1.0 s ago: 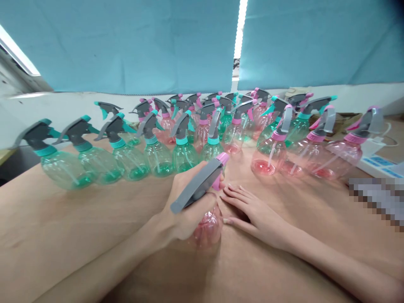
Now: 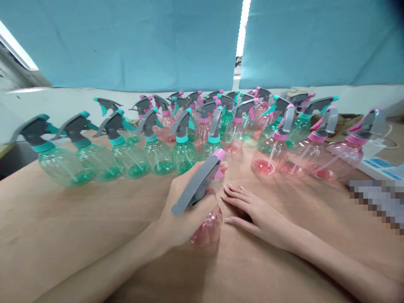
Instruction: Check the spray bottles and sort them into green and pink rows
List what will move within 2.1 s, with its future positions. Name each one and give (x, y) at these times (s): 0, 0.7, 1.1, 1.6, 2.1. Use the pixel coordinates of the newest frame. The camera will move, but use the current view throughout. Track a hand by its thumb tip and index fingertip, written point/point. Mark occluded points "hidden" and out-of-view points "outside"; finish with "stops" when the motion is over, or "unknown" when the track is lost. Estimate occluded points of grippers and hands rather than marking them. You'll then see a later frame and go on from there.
left hand: (210, 195)/(221, 179) (221, 193)/(227, 161) (215, 200)/(228, 171) (213, 198)/(220, 186) (212, 201)/(227, 172)
right hand: (228, 221)/(220, 197) (231, 214)/(222, 200) stops

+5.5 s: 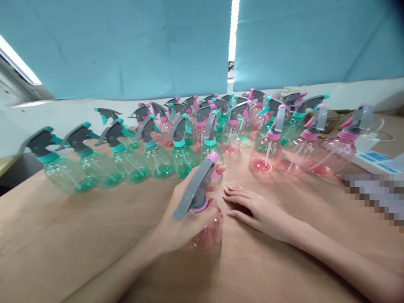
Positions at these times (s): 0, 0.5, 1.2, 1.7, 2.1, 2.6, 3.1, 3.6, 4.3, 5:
pink spray bottle with grey head: (204, 210) (205, 211) (251, 187) (241, 153) (237, 148) stops
pink spray bottle with grey head: (268, 147) (268, 147) (268, 147) (268, 147) (268, 147) (268, 147) (268, 147) (268, 144) (261, 191) (178, 225)
left hand: (212, 204)/(226, 169) (213, 200)/(219, 189) (274, 176)/(261, 149) (222, 198)/(223, 189) (224, 202)/(228, 198) (230, 202)/(234, 195) (244, 192)/(247, 188) (248, 194)/(251, 191) (249, 192)/(240, 171) (190, 206)/(198, 192)
right hand: (230, 213)/(222, 201) (229, 219)/(221, 203) (238, 212)/(236, 185) (239, 167)/(242, 149) (236, 158)/(238, 145) (257, 157)/(263, 140) (263, 142)/(276, 129) (262, 141)/(274, 135) (251, 193)/(266, 186) unknown

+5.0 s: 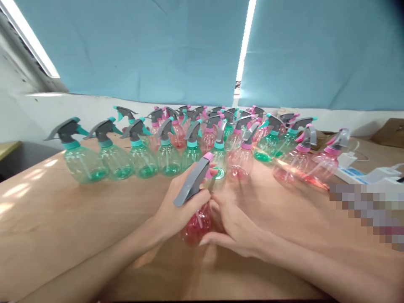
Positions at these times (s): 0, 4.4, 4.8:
pink spray bottle with grey head: (198, 206) (211, 184) (211, 183)
left hand: (209, 190)/(215, 180) (217, 180)/(221, 169) (215, 183)/(220, 172)

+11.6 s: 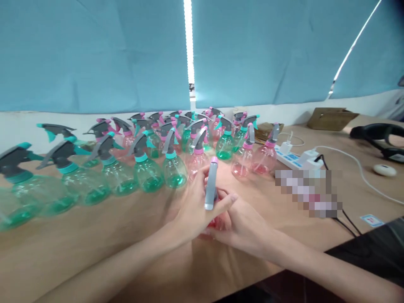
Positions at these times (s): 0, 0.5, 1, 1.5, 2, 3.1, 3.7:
pink spray bottle with grey head: (215, 204) (227, 165) (222, 157) stops
pink spray bottle with grey head: (244, 154) (244, 154) (244, 154) (244, 154) (244, 153) (166, 213) (120, 229)
left hand: (233, 196)/(219, 169) (211, 197)/(206, 186) (209, 193)/(209, 187) (216, 192)/(215, 186) (230, 193)/(229, 190) (170, 204)/(165, 180) (124, 213)/(129, 191)
right hand: (205, 227)/(201, 201) (224, 173)/(227, 158) (218, 164)/(224, 157) (251, 159)/(253, 156) (238, 154)/(245, 146) (144, 244)/(165, 217) (146, 238)/(151, 209)

